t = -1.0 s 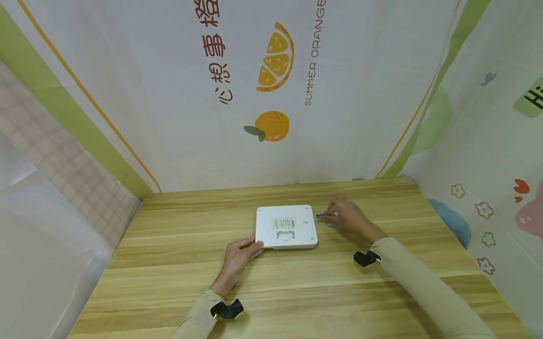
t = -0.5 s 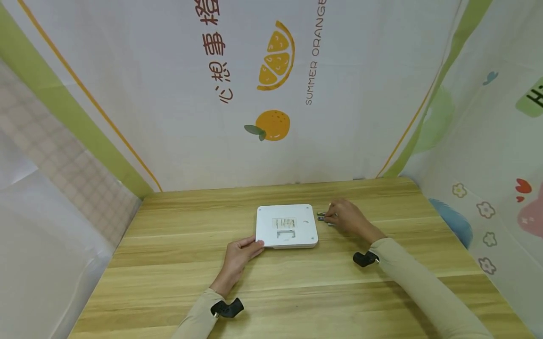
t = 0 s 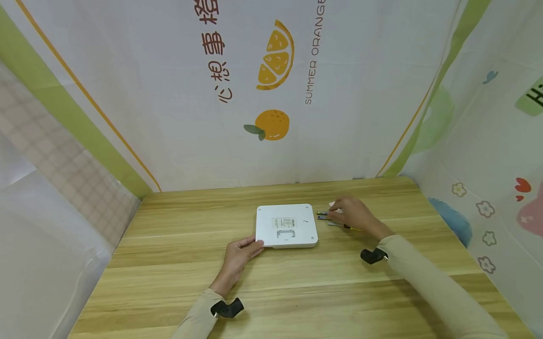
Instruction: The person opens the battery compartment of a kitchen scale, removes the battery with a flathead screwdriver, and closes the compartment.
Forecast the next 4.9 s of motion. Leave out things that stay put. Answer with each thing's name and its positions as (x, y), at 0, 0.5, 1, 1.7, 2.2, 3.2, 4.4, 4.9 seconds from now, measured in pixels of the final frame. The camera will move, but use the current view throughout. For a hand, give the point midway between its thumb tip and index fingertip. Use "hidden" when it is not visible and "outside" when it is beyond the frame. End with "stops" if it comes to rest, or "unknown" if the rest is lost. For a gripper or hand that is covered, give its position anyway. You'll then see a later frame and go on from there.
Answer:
white battery cover: (333, 206) (333, 206) (335, 207) (339, 201) (333, 193) (287, 228) (284, 233) (285, 234)
right hand: (325, 215) (337, 203) (334, 207) (339, 198) (333, 190) (286, 233) (282, 239) (281, 238)

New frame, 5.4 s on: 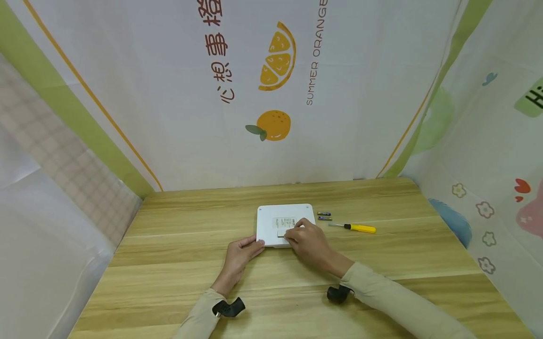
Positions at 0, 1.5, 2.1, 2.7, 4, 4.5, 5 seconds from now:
white kitchen scale: (287, 225) (287, 225) (287, 225) (286, 215) (285, 218) (287, 232) (287, 238)
right hand: (282, 238) (306, 231) (307, 236) (307, 227) (306, 221) (314, 228) (312, 230)

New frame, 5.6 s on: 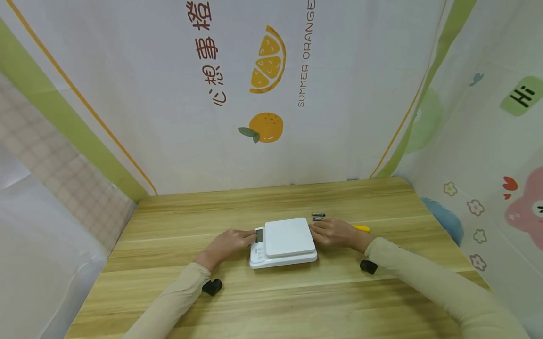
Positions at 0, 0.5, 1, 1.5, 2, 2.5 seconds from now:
right hand: (308, 230) (306, 232) (306, 234) (306, 236) (315, 245) (303, 267)

